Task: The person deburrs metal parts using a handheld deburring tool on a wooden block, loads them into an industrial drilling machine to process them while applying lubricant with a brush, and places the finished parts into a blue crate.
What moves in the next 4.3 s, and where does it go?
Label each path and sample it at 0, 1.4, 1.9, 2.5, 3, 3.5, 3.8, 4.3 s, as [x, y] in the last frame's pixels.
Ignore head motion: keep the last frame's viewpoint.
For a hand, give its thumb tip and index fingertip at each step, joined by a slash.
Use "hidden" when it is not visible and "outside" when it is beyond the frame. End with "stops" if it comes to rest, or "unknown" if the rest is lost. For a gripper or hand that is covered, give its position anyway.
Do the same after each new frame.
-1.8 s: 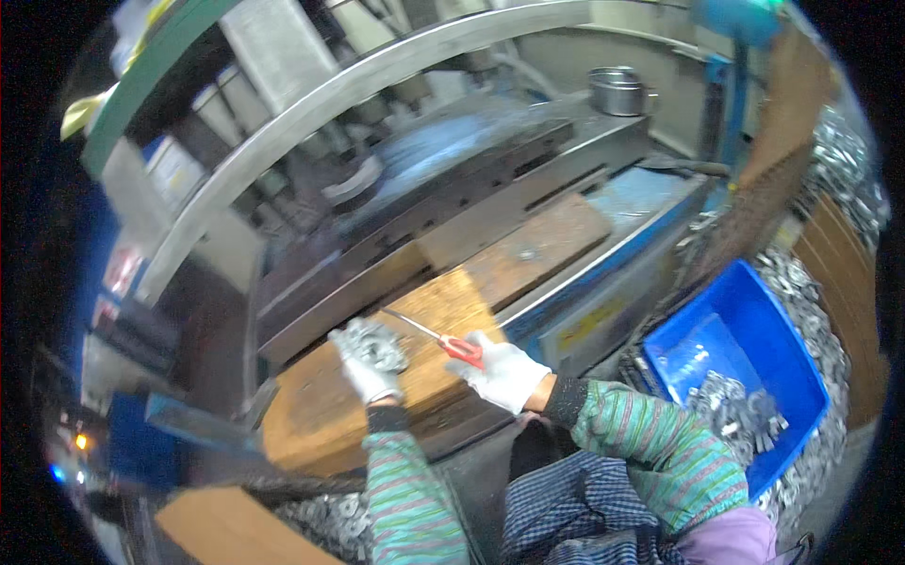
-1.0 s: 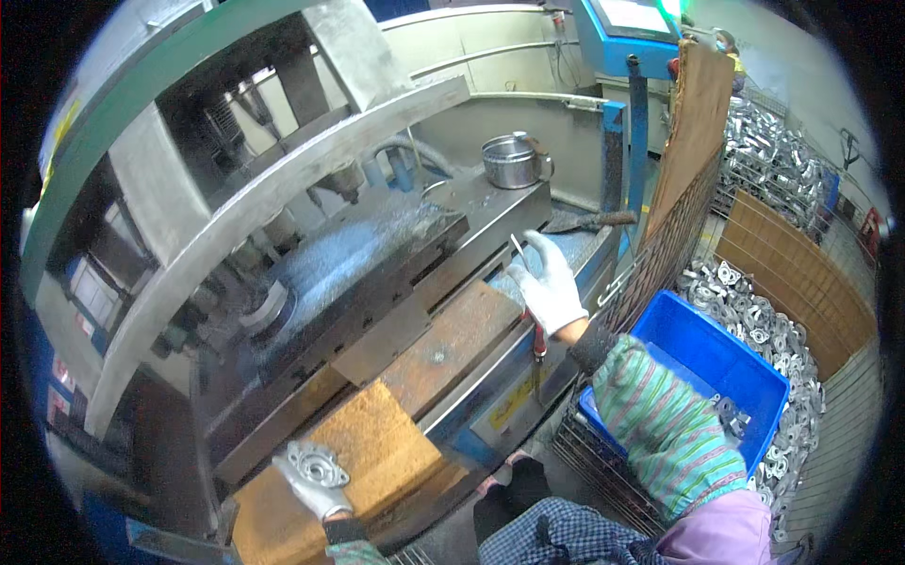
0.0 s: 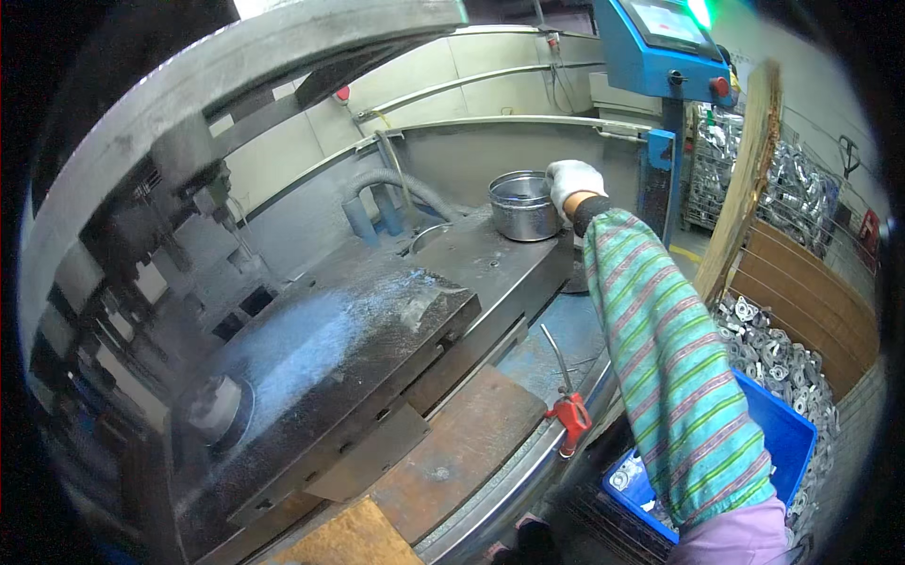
wooden-handled lubricant brush: [544, 178] [313, 286] [265, 375] [223, 400] [181, 479] [329, 320] [308, 332] [339, 295]
left hand: outside/[274, 562] outside/[288, 551] outside/[289, 550] outside/[288, 547] outside/[288, 545] outside/[289, 548] stops
right hand: [550, 181]/[550, 179] [360, 256]/[363, 250] [301, 350]/[311, 339] [239, 401]/[256, 386] [193, 478]/[201, 460] [345, 305]/[352, 301] [328, 312]/[342, 313] [353, 281]/[367, 287]

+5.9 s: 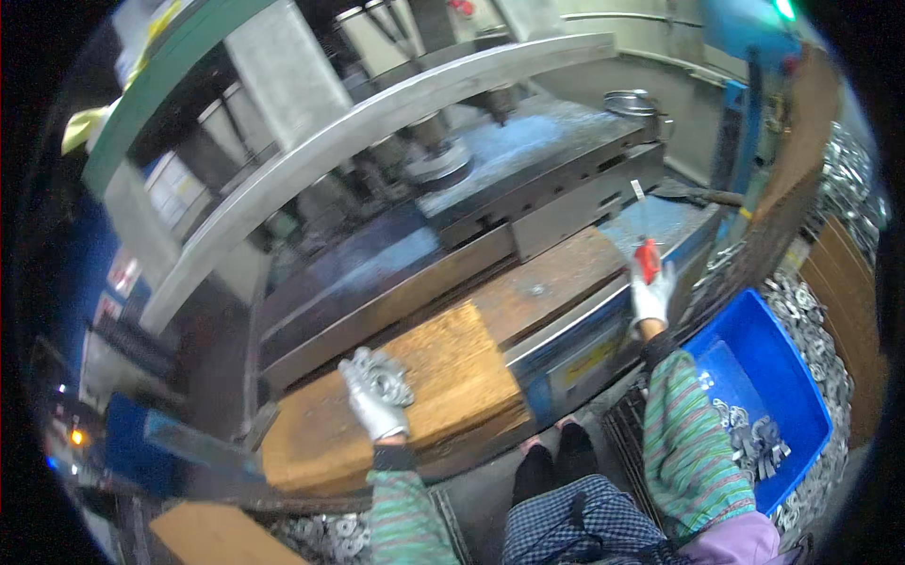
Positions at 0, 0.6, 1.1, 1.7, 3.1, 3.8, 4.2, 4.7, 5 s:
red air blow gun: [648, 260] [649, 228] [508, 178] [461, 224] [476, 413] [472, 424] [474, 413] [446, 403] [434, 403]
right hand: [626, 261]/[667, 255] [637, 232]/[647, 227] [500, 191]/[514, 189] [454, 247]/[471, 238] [473, 429]/[487, 419] [470, 438]/[485, 425] [471, 427]/[487, 417] [447, 418]/[461, 405] [434, 417]/[449, 407]

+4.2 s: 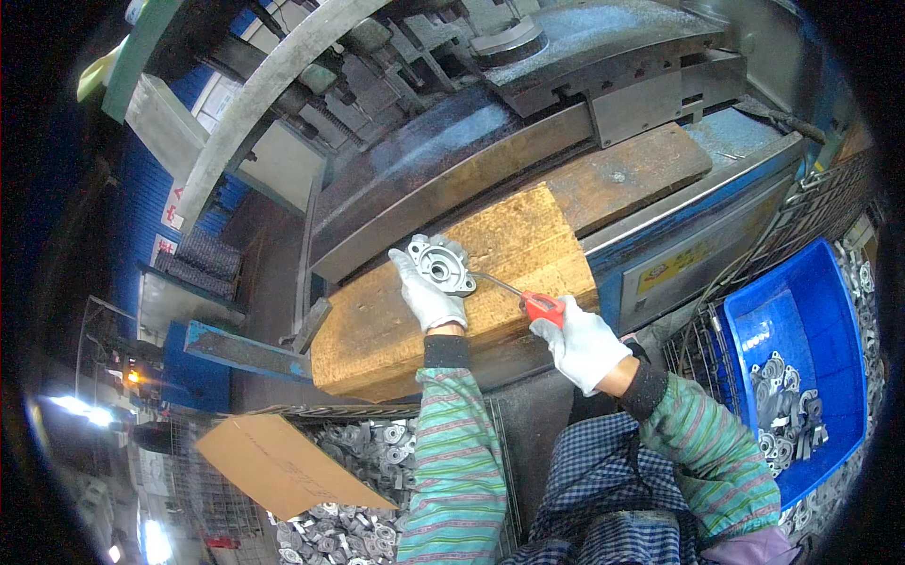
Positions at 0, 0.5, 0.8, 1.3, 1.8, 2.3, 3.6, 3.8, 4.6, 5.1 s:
silver cast metal flange part: [441, 267] [441, 267] [440, 267] [441, 267] [444, 279] [535, 394] [661, 438] [697, 417] [711, 336] [758, 302]
red air blow gun: [543, 308] [512, 293] [498, 291] [501, 277] [662, 207] [732, 174] [721, 184] stops
left hand: [389, 250]/[425, 243] [390, 250]/[424, 241] [389, 251]/[423, 243] [389, 254]/[423, 240] [404, 253]/[433, 246] [478, 344]/[523, 324] [596, 377]/[633, 374] [628, 368]/[637, 354] [592, 367]/[605, 374] [649, 373]/[643, 367]
right hand: [537, 326]/[555, 317] [511, 312]/[528, 299] [498, 310]/[515, 300] [499, 298]/[517, 285] [650, 223]/[655, 195] [719, 181]/[733, 166] [635, 427]/[641, 386] [679, 410]/[670, 393] [712, 341]/[714, 344] [646, 395]/[639, 382]

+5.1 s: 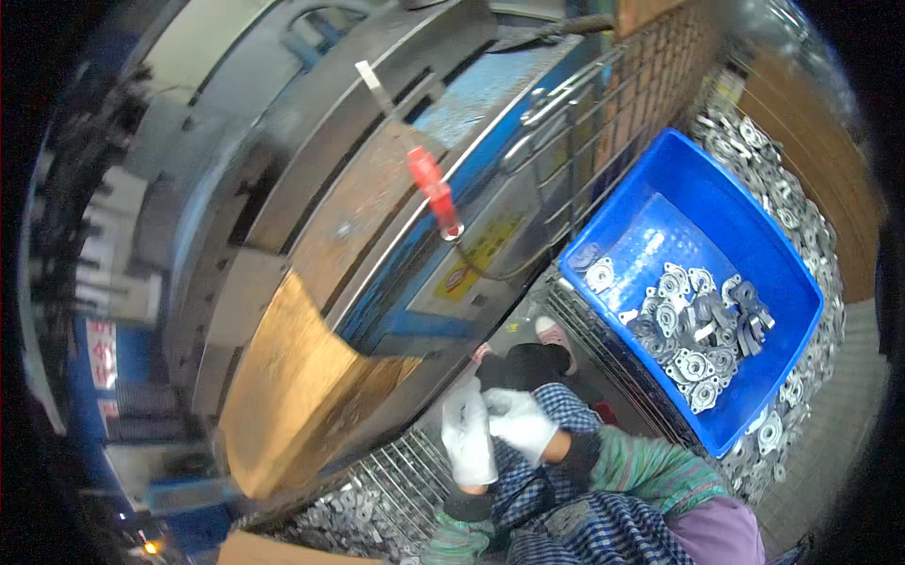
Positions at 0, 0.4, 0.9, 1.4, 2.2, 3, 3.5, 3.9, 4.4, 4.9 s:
left hand: [468, 398]/[471, 387] [370, 466]/[392, 457] outside outside outside outside outside outside outside outside
right hand: [480, 416]/[471, 403] [443, 510]/[424, 488] outside outside unknown

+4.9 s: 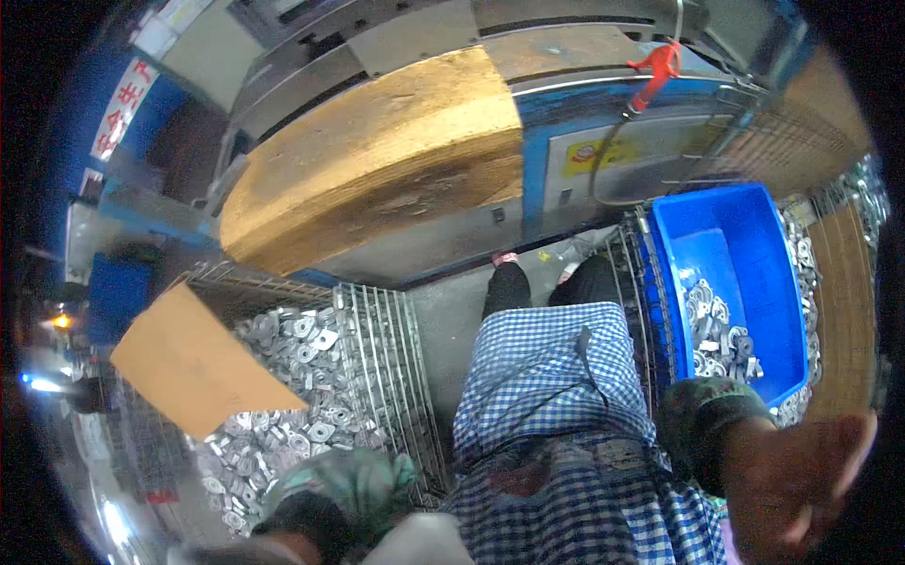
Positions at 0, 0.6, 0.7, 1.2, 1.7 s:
left hand: [314, 453]/[271, 387] [318, 273]/[311, 258] [342, 264]/[330, 251] [492, 339]/[488, 317] [460, 330]/[446, 302]
right hand: [825, 436]/[820, 417] [448, 352]/[458, 332] [442, 328]/[448, 328] [471, 296]/[461, 284] [468, 277]/[454, 268]

